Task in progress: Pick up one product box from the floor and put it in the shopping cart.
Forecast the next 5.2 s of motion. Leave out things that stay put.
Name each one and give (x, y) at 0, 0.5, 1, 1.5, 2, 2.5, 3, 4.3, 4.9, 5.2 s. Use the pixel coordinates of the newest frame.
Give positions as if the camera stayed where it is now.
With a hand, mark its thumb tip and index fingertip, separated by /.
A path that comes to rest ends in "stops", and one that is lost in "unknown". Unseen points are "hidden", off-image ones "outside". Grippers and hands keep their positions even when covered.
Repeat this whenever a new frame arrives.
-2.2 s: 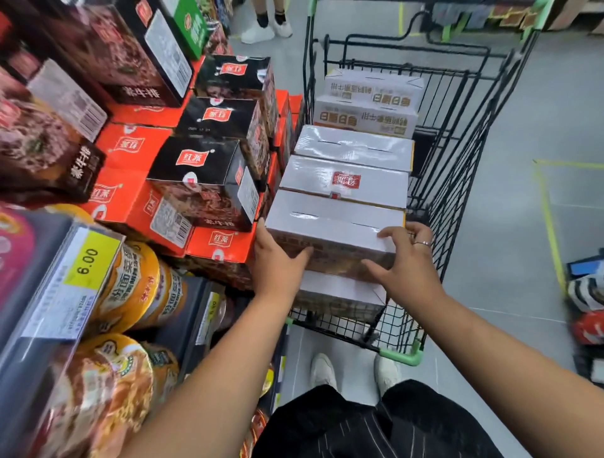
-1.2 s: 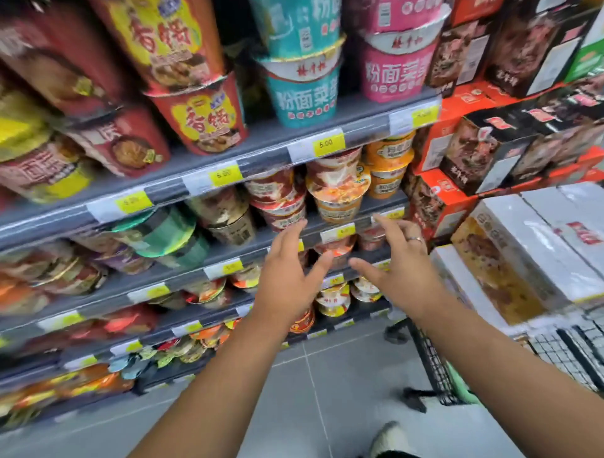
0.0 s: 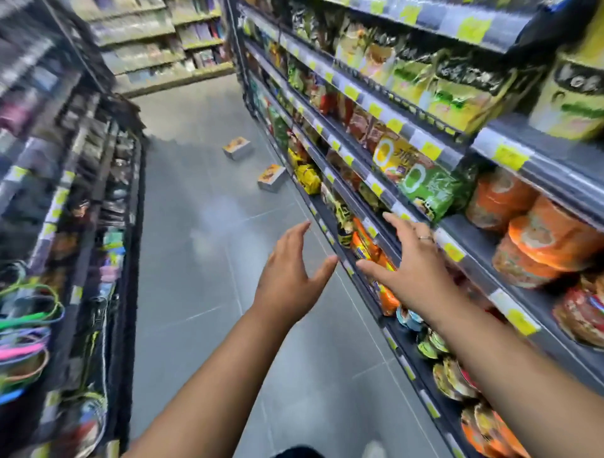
yellow and white snack box: (273, 177) (273, 177) (273, 177) (273, 177) (273, 177) (273, 177) (270, 177) (225, 102) (174, 66) (155, 70)
left hand: (332, 252)/(306, 215) (226, 168)/(204, 151) (216, 114)/(203, 102) (222, 89)/(210, 82) (227, 97)/(220, 93) (249, 138)/(242, 137) (264, 176)/(254, 174) (217, 100)/(206, 99) (173, 65)/(155, 63) (154, 71)/(133, 70)
right hand: (355, 258)/(381, 210) (257, 174)/(268, 144) (239, 119)/(251, 103) (240, 90)/(248, 78) (238, 101)/(247, 94) (258, 143)/(265, 138) (269, 172)/(276, 164) (227, 91)/(235, 80) (183, 58)/(179, 41) (162, 63)/(153, 44)

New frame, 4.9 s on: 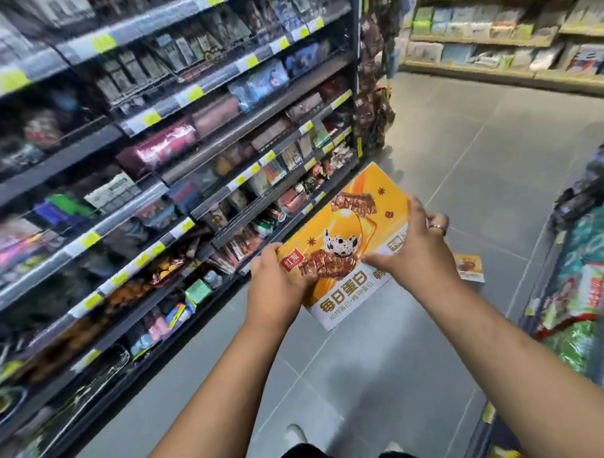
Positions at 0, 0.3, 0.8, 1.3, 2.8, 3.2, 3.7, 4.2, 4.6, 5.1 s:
yellow and white snack box: (344, 246) (264, 255) (37, 318) outside hidden hidden hidden hidden hidden hidden
left hand: (316, 271)/(283, 241) (232, 289)/(191, 263) (24, 356)/outside outside unknown
right hand: (364, 261)/(410, 197) (279, 266)/(315, 194) (77, 316)/(101, 234) outside unknown

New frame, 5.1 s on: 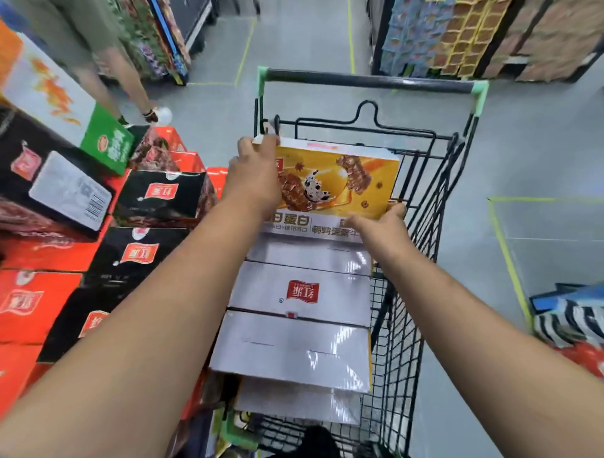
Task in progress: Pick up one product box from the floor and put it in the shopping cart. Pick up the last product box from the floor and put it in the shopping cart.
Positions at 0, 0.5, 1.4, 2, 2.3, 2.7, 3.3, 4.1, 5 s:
yellow and white snack box: (326, 189) (320, 192) (499, 341) hidden hidden hidden hidden hidden hidden
left hand: (270, 184)/(271, 138) (296, 213)/(288, 162) outside unknown
right hand: (350, 219)/(381, 204) (346, 226)/(382, 201) outside unknown

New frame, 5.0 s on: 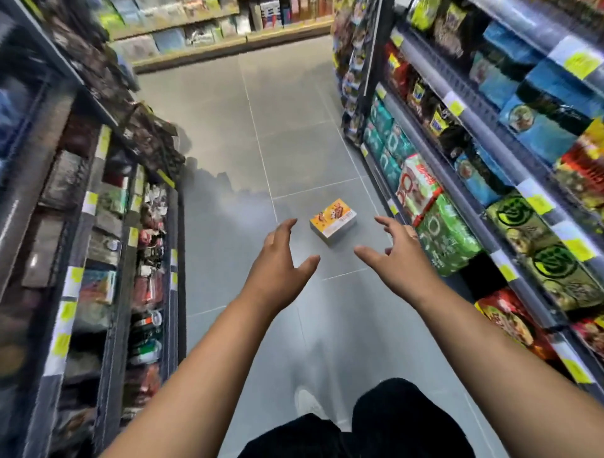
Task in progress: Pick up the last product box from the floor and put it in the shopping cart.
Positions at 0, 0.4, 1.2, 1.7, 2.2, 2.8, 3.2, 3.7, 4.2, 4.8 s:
yellow and white snack box: (333, 220) (333, 220) (333, 220) (334, 219) (330, 212) (315, 164) (289, 117) (218, 119) (184, 230) outside
left hand: (316, 249)/(294, 211) (324, 165)/(308, 141) (327, 196)/(316, 185) (327, 223)/(314, 214) (321, 218)/(312, 209) (302, 168)/(289, 156) (270, 123)/(248, 109) (213, 129)/(169, 124) (201, 257)/(138, 291) outside
right hand: (356, 239)/(375, 210) (347, 156)/(362, 139) (339, 196)/(349, 184) (340, 218)/(349, 204) (334, 212)/(345, 195) (321, 164)/(338, 139) (294, 115)/(311, 77) (234, 112)/(220, 61) (207, 221)/(136, 167) outside

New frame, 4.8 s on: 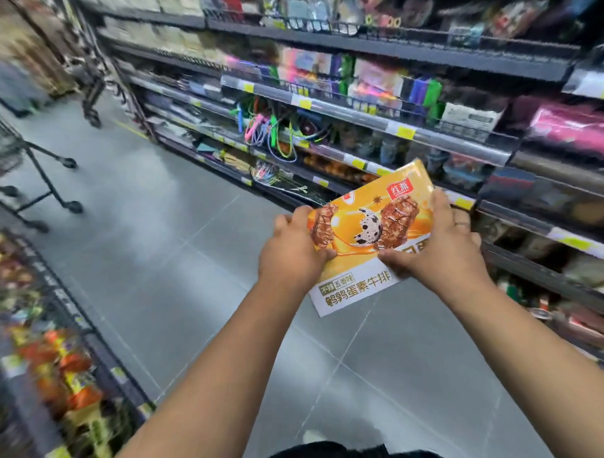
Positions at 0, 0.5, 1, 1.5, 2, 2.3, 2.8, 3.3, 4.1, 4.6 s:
yellow and white snack box: (369, 236) (204, 171) (105, 145) outside outside outside outside outside outside outside
left hand: (327, 241)/(302, 204) (182, 186)/(154, 168) (86, 158)/(51, 154) outside outside outside outside outside outside outside
right hand: (368, 250)/(427, 184) (213, 178)/(234, 124) (112, 146)/(114, 99) outside outside outside outside outside outside outside

